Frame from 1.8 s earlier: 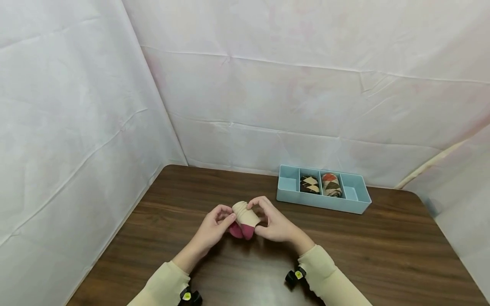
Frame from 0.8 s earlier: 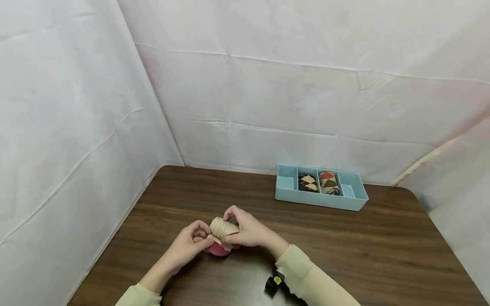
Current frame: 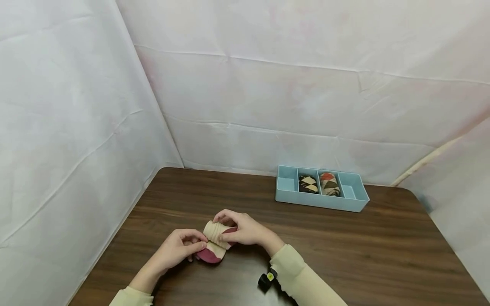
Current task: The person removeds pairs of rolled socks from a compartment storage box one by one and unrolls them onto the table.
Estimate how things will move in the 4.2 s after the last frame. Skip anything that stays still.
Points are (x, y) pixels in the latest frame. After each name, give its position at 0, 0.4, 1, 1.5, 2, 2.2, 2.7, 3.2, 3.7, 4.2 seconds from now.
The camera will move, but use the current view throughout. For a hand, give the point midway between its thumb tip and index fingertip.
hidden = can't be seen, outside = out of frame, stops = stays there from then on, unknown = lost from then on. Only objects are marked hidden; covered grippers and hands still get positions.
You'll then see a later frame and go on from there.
right hand: (214, 232) (215, 228) (217, 234) (218, 233) (222, 229) (223, 226) (225, 225) (229, 221) (232, 214) (232, 215)

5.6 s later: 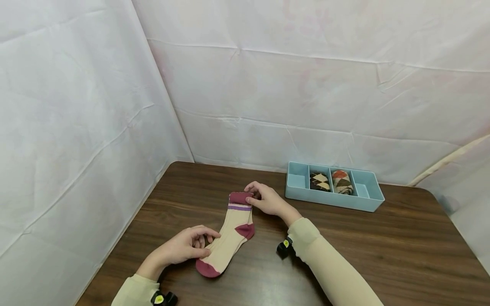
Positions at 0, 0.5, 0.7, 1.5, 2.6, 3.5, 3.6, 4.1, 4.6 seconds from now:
cream sock with purple stripes: (232, 231) (232, 230) (232, 231) (232, 229) (232, 229) (232, 228) (232, 228) (227, 232) (222, 234)
cream sock with purple stripes: (240, 241) (240, 241) (239, 241) (238, 240) (242, 238) (245, 236) (248, 239) (253, 256) (248, 266)
right hand: (244, 197) (243, 199) (244, 199) (245, 195) (248, 185) (240, 192) (239, 193) (237, 196) (234, 197)

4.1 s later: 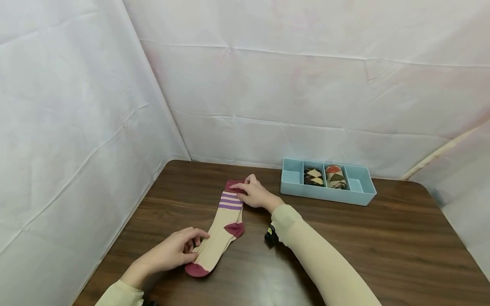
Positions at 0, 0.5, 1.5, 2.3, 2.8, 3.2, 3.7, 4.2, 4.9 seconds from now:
cream sock with purple stripes: (222, 228) (217, 230) (217, 231) (222, 221) (244, 225) (246, 231) stops
cream sock with purple stripes: (230, 239) (226, 247) (221, 235) stops
left hand: (201, 250) (194, 252) (194, 258) (198, 246) (223, 250) (226, 259) (228, 262) (228, 264) (224, 266)
right hand: (233, 193) (229, 194) (231, 197) (242, 183) (261, 183) (259, 190) (259, 194) (261, 196) (258, 200)

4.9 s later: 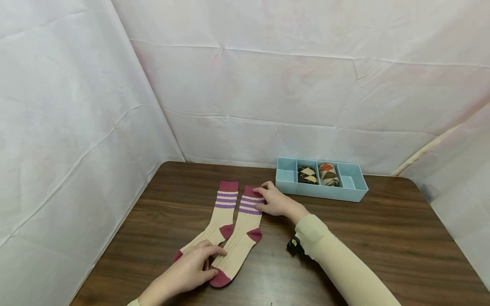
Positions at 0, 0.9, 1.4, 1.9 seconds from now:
left hand: (221, 266) (222, 266) (222, 266) (229, 231)
right hand: (253, 199) (256, 203) (257, 204) (268, 198)

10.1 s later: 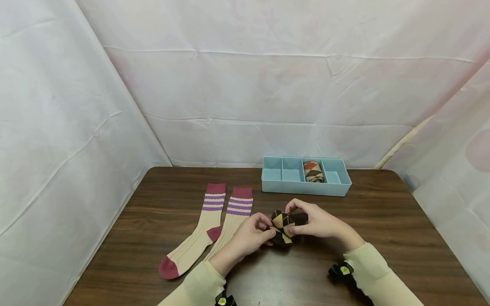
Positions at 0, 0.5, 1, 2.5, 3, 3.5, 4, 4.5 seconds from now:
brown argyle pair of socks: (286, 225) (282, 229) (282, 229) (288, 233) (289, 231) (289, 231) (288, 238) (289, 238)
left hand: (273, 232) (271, 238) (272, 239) (275, 246) (276, 247) (276, 248) (275, 255) (269, 258)
right hand: (287, 223) (284, 223) (286, 218) (294, 215) (296, 211) (294, 218) (294, 217) (296, 211)

